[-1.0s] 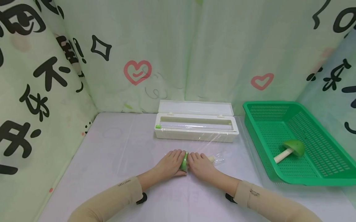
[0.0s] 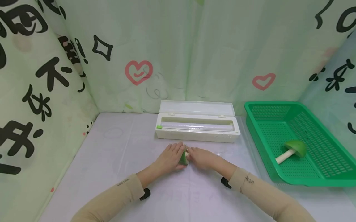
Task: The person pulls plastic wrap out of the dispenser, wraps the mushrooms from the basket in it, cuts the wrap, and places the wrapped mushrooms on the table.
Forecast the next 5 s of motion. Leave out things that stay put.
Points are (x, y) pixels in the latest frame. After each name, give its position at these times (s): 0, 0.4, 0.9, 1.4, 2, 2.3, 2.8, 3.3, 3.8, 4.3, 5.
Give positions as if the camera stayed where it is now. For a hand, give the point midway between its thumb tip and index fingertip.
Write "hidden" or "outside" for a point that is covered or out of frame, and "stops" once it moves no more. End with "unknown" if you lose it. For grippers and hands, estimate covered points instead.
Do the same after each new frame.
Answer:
green-capped toy mushroom: (186, 157) (187, 153) (189, 149) (190, 147) stops
small green slide cutter: (160, 127) (160, 127) (160, 127) (160, 127) (160, 127) (160, 127) (160, 127) (160, 127) (159, 125) (160, 126) (207, 128)
left hand: (190, 156) (191, 152) (190, 147) (190, 146) (190, 145) (190, 146) (181, 137) (168, 127) stops
right hand: (191, 152) (192, 150) (198, 149) (201, 147) (203, 148) (206, 148) (205, 147) (179, 127) (165, 125) (167, 125) (211, 129)

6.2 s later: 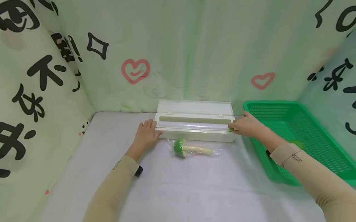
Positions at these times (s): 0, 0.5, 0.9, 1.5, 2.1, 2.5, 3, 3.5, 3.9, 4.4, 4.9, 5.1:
clear plastic wrap sheet: (195, 146) (195, 146) (195, 146) (196, 145) (196, 147) (195, 149) (194, 150) (196, 153) (197, 153) (198, 152) (188, 150) (188, 150)
left hand: (165, 128) (163, 127) (164, 126) (167, 128) (167, 135) (167, 136) (172, 137) (186, 151) (188, 153) (187, 147) stops
right hand: (239, 131) (242, 132) (236, 132) (234, 133) (232, 148) (226, 162) (217, 163) (216, 162) (214, 163) (211, 163) (195, 149) (195, 149)

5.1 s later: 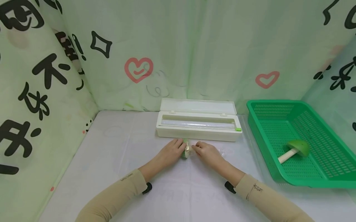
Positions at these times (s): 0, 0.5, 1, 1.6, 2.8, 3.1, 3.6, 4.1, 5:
green-capped toy mushroom: (189, 149) (188, 149) (188, 146) (188, 148) (191, 149) (196, 150) stops
clear plastic wrap sheet: (191, 150) (190, 150) (190, 148) (189, 148) (192, 149) (201, 153) (202, 152) (201, 150) (198, 149)
left hand: (188, 146) (189, 146) (192, 154) (180, 143) (195, 143) stops
right hand: (198, 148) (196, 149) (197, 149) (197, 149) (198, 149) (213, 145) (220, 156) (219, 153) (213, 150)

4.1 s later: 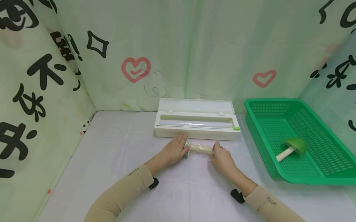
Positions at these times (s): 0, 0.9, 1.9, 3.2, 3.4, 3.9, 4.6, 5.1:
green-capped toy mushroom: (196, 149) (195, 148) (194, 145) (192, 143) (191, 144) (188, 145) (187, 145) (185, 139)
clear plastic wrap sheet: (199, 150) (196, 148) (195, 146) (193, 143) (192, 144) (188, 145) (187, 145) (186, 139)
left hand: (193, 141) (193, 142) (193, 138) (192, 136) (192, 137) (194, 139) (193, 139) (181, 134)
right hand: (218, 152) (211, 150) (207, 143) (206, 139) (202, 140) (195, 143) (195, 142) (203, 140)

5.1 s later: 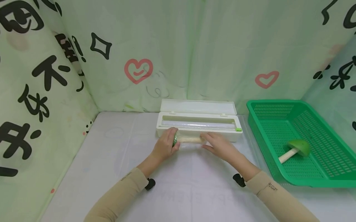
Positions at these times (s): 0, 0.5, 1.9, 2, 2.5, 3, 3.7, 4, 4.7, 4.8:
green-capped toy mushroom: (187, 140) (174, 140) (118, 142) (118, 142) (120, 141) (114, 143) stops
clear plastic wrap sheet: (188, 140) (177, 140) (120, 142) (120, 142) (122, 142) (116, 145) stops
left hand: (183, 134) (169, 133) (116, 134) (116, 134) (118, 131) (148, 122) (176, 124) stops
right hand: (205, 141) (193, 141) (139, 142) (140, 142) (143, 138) (187, 127) (231, 127) (232, 130) (232, 127) (232, 126)

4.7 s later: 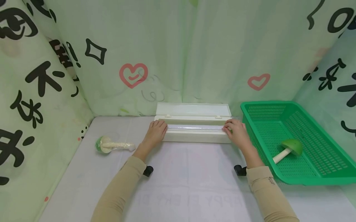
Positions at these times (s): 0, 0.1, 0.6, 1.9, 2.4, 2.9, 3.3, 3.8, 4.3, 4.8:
clear plastic wrap sheet: (195, 128) (195, 128) (195, 126) (196, 120) (197, 117) (198, 114) (199, 112) (200, 110) (201, 123) (199, 157)
left hand: (172, 127) (171, 127) (170, 125) (166, 115) (165, 109) (163, 104) (163, 100) (161, 96) (159, 117) (161, 166)
right hand: (227, 129) (227, 128) (228, 124) (234, 112) (239, 106) (244, 101) (248, 96) (254, 91) (257, 116) (253, 174)

